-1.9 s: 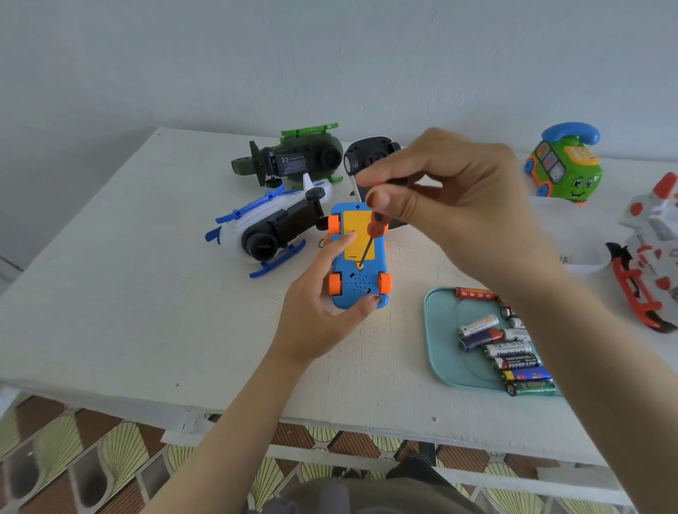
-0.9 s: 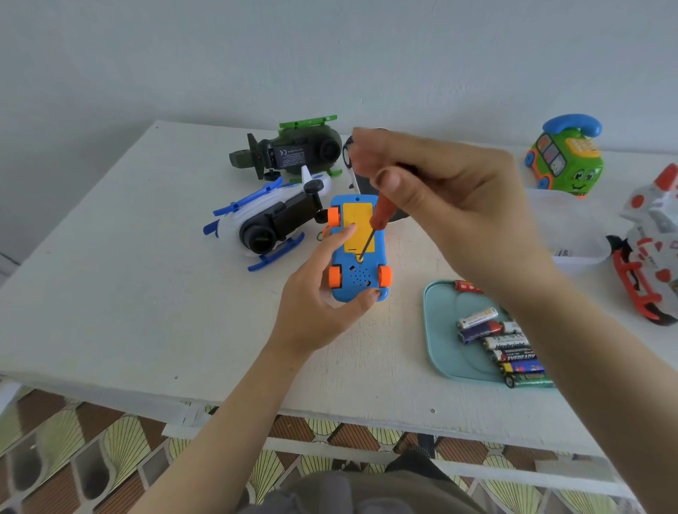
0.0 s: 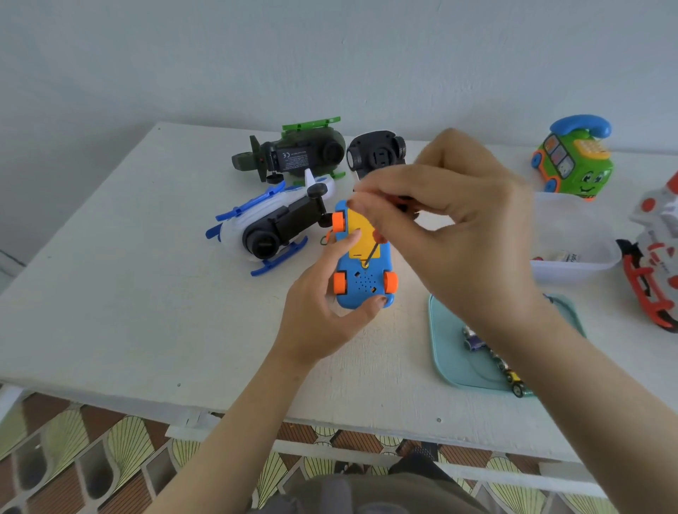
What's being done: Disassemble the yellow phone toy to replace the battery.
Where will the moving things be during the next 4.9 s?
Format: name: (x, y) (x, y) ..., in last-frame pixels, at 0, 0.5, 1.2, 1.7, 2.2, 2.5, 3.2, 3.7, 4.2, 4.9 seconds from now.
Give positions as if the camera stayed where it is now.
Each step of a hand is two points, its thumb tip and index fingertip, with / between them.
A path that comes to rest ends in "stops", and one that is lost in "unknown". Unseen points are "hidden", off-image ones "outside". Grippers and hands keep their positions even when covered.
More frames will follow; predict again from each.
red-handled screwdriver: (379, 237) (376, 228) (379, 227) (376, 222) (384, 219) (375, 232) (395, 223) (389, 226) (384, 224) (378, 235)
right hand: (371, 186)/(368, 189) (379, 191)/(369, 130) (389, 186)/(371, 130) (387, 170)/(367, 128) (400, 165)/(374, 136) (360, 195)/(356, 161) (402, 171)/(402, 136) (393, 180)/(384, 141) (396, 188)/(374, 145) (365, 190)/(367, 182)

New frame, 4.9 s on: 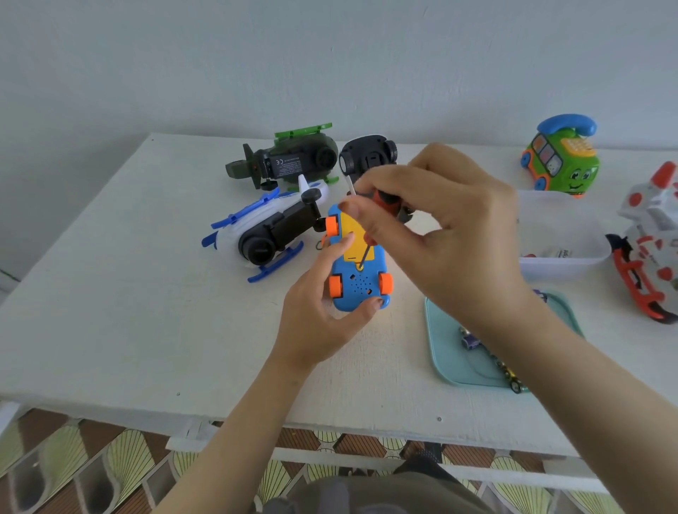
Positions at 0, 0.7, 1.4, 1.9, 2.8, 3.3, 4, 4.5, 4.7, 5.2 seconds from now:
yellow and blue phone toy car: (359, 259) (359, 257) (361, 258) (353, 257) (475, 153) (495, 100) (442, 158) (431, 154) (432, 153) (430, 148)
red-handled screwdriver: (372, 236) (371, 232) (442, 187) (410, 281) (411, 302) stops
black and white police car toy: (370, 161) (370, 161) (370, 161) (370, 161) (370, 161) (370, 161) (370, 161) (370, 161) (370, 161) (457, 125)
left hand: (377, 294)/(352, 244) (376, 292)/(349, 238) (396, 311)/(356, 239) (390, 306)/(346, 237) (482, 209)/(434, 146) (474, 142)/(473, 109) (416, 175)/(419, 169) (403, 167)/(398, 158) (419, 164)/(405, 150) (356, 145)/(345, 157)
right hand: (356, 192)/(359, 185) (364, 183)/(347, 171) (452, 188)/(459, 162) (417, 313)/(406, 304) (507, 171)/(446, 186) (487, 82)/(497, 114) (441, 166)/(449, 174) (435, 156)/(443, 163) (442, 151)/(454, 154) (394, 195)/(401, 191)

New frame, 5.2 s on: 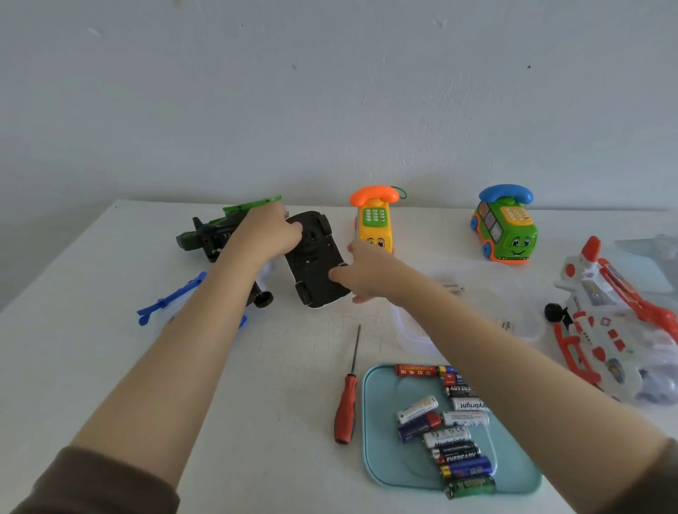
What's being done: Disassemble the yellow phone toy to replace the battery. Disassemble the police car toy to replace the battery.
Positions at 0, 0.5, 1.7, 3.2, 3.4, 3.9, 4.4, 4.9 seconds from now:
red-handled screwdriver: (350, 384) (350, 384) (350, 384) (319, 322) (318, 322) (318, 322) (319, 324) (308, 328)
black and white police car toy: (316, 259) (306, 225) (272, 380) (284, 362) (286, 359) (283, 362) stops
black battery cover: (322, 280) (325, 242) (289, 338) (294, 319) (295, 317) (294, 318) stops
left hand: (295, 222)/(287, 232) (256, 190)/(257, 186) (299, 436)/(252, 336) (313, 409)/(255, 315) (310, 404)/(255, 314) (309, 404)/(252, 320) stops
right hand: (331, 271)/(343, 264) (331, 242)/(334, 234) (311, 321)/(336, 324) (319, 319)/(313, 286) (317, 320)/(313, 287) (317, 320)/(310, 290) (318, 322)/(312, 293) (278, 316)/(298, 287)

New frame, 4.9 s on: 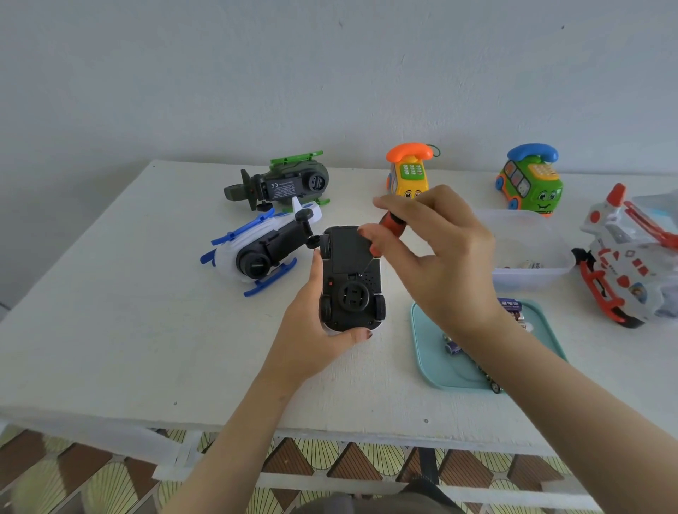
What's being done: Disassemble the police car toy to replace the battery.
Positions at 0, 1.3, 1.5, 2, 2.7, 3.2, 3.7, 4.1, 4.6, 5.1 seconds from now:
red-handled screwdriver: (379, 245) (371, 241) (370, 242) (375, 238) (373, 237) (373, 231) (374, 240) stops
right hand: (371, 218)/(384, 197) (379, 215)/(365, 188) (354, 212)/(362, 185) (366, 204)/(372, 177) (377, 207)/(364, 182) (362, 211)/(368, 187) (365, 206)/(373, 179) (372, 205)/(370, 185) (367, 200)/(373, 172) (376, 201)/(381, 179)

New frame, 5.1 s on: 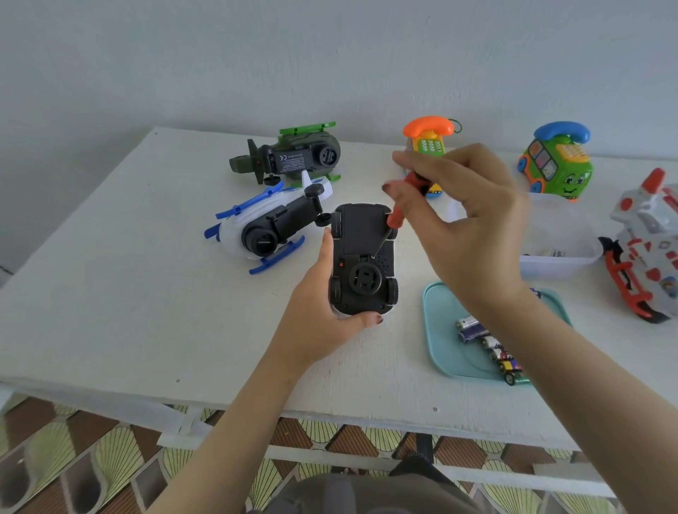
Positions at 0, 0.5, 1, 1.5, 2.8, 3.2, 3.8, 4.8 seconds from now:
red-handled screwdriver: (396, 217) (398, 217) (411, 219) (417, 212) (409, 199) (414, 197) (429, 198) (430, 256)
black and white police car toy: (363, 260) (363, 259) (363, 259) (364, 260) (368, 260) (367, 260) (360, 257) (358, 244)
left hand: (375, 315)/(329, 229) (375, 315)/(329, 230) (378, 318)/(330, 230) (384, 315)/(346, 237) (392, 311)/(348, 236) (390, 310)/(346, 234) (376, 312)/(342, 241) (360, 290)/(325, 220)
right hand: (399, 176)/(405, 151) (418, 179)/(415, 156) (440, 190)/(432, 161) (447, 188)/(441, 155) (427, 154)/(415, 135) (440, 159)/(427, 133) (463, 167)/(460, 133) (442, 256)/(441, 258)

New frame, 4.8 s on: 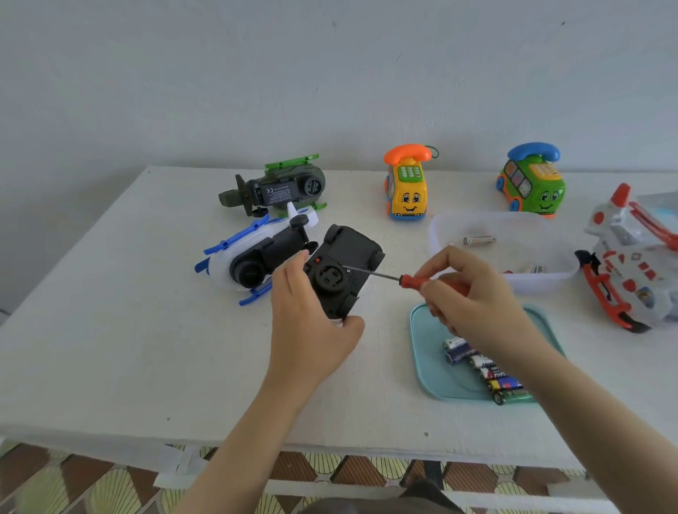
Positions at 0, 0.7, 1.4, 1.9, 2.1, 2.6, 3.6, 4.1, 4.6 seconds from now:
red-handled screwdriver: (409, 281) (392, 293) (378, 303) (398, 292) (408, 289) (422, 304) (480, 258) (523, 228) (530, 238)
black and white police car toy: (342, 271) (341, 266) (343, 265) (338, 275) (334, 280) (324, 289) (382, 243) (433, 224) (448, 216)
black battery cover: (353, 251) (354, 252) (355, 246) (363, 259) (373, 267) (390, 282) (390, 282) hidden hidden
left hand: (347, 316)/(309, 250) (347, 298)/(311, 246) (354, 295)/(317, 248) (340, 304)/(317, 249) (336, 305)/(316, 253) (320, 316)/(303, 264) (384, 280)/(354, 221) (430, 257)/(404, 203) (441, 247)/(423, 194)
right hand: (421, 281)/(420, 283) (392, 296)/(406, 299) (380, 329)/(392, 315) (397, 305)/(412, 303) (405, 295)/(419, 297) (416, 301)/(429, 303) (479, 264)/(481, 262) (519, 232)/(524, 237) (527, 240)/(535, 247)

